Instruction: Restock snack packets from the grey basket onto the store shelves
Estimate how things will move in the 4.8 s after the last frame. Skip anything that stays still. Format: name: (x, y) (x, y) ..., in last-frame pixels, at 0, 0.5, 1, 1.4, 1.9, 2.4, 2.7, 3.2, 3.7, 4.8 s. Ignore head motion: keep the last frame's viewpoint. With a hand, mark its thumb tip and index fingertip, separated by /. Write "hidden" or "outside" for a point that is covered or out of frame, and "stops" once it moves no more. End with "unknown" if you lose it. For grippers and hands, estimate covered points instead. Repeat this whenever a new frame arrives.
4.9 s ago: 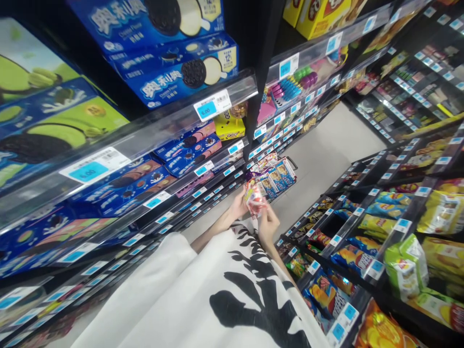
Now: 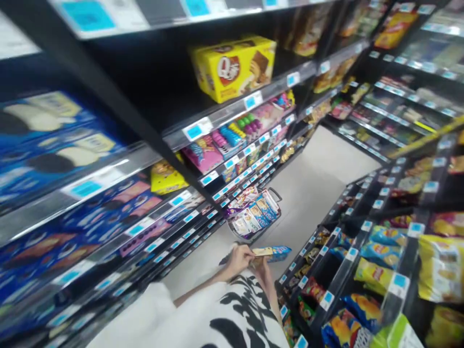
blue chocolate chip cookie pack: (267, 254) (256, 257) (205, 339) outside outside outside outside outside outside outside
left hand: (252, 257)/(257, 257) (238, 284)/(241, 272) (172, 328)/(180, 324) outside outside outside outside outside outside outside

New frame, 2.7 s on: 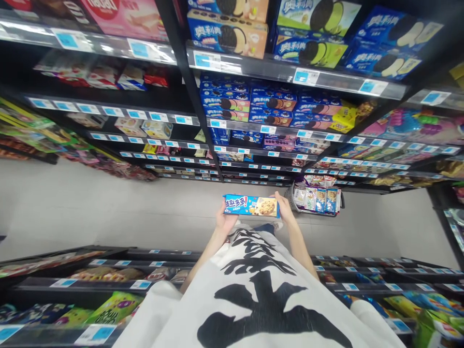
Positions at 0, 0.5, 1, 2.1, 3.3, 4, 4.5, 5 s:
blue chocolate chip cookie pack: (251, 206) (250, 203) (248, 202) (239, 207) (250, 216) (279, 210) (288, 203) (264, 186)
left hand: (225, 197)/(232, 192) (221, 196)/(226, 191) (232, 208)/(227, 189) (256, 196)/(259, 186) (258, 217)/(261, 201) (278, 231)/(278, 207) (284, 214)/(281, 202) (265, 181)/(263, 182)
right hand: (276, 192)/(269, 199) (266, 206)/(263, 201) (263, 211)/(267, 196) (240, 214)/(238, 210) (261, 204)/(249, 206) (290, 204)/(276, 208) (295, 192)/(282, 199) (272, 175)/(262, 180)

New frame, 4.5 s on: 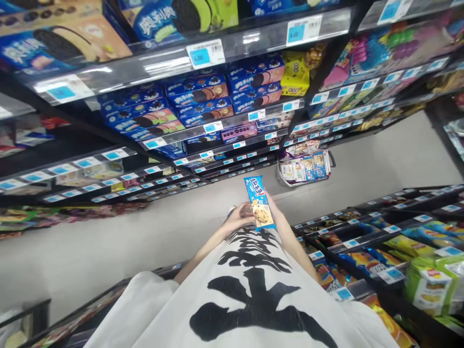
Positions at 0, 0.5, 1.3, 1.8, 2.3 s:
blue chocolate chip cookie pack: (259, 202) (230, 192) (234, 189) (240, 172) (236, 151)
left hand: (255, 219)/(253, 203) (228, 189)/(229, 187) (234, 194)/(233, 191) (239, 176)/(237, 174) (236, 151)/(231, 145)
right hand: (262, 188)/(252, 199) (235, 178)/(227, 186) (234, 201)/(238, 200) (237, 212)/(234, 214) (235, 221)/(233, 223)

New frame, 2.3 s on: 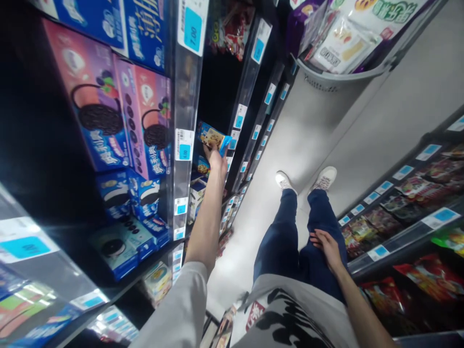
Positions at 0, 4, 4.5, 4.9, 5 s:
left hand: (214, 141)/(203, 140) outside unknown

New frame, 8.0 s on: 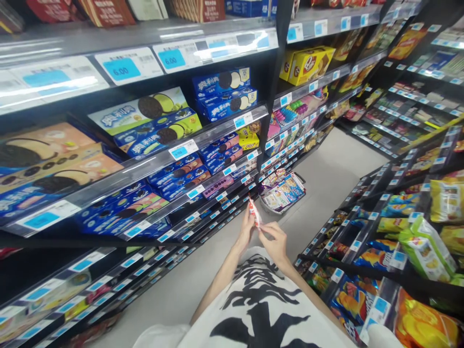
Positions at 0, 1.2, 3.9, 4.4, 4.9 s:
red and white candy pouch: (254, 214) (268, 212) hidden hidden hidden
right hand: (259, 230)/(256, 229) (279, 226)/(276, 223) (297, 231)/(296, 238) (299, 215)/(297, 220) (315, 211)/(313, 216)

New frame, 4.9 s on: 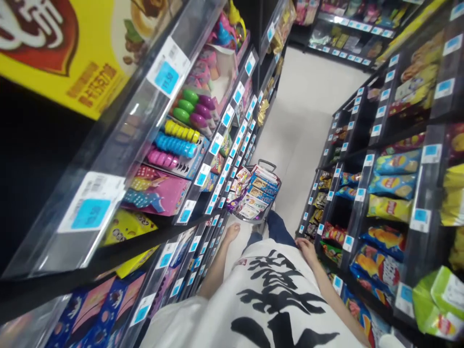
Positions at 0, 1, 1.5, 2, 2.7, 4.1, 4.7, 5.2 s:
red and white candy pouch: hidden hidden hidden (250, 292) (208, 347) outside (223, 340) outside
right hand: (297, 240)/(296, 241) (321, 233)/(318, 237) (297, 212)/(295, 217) (247, 275)/(246, 280) outside/(214, 336) outside/(226, 342) outside/(230, 331) outside

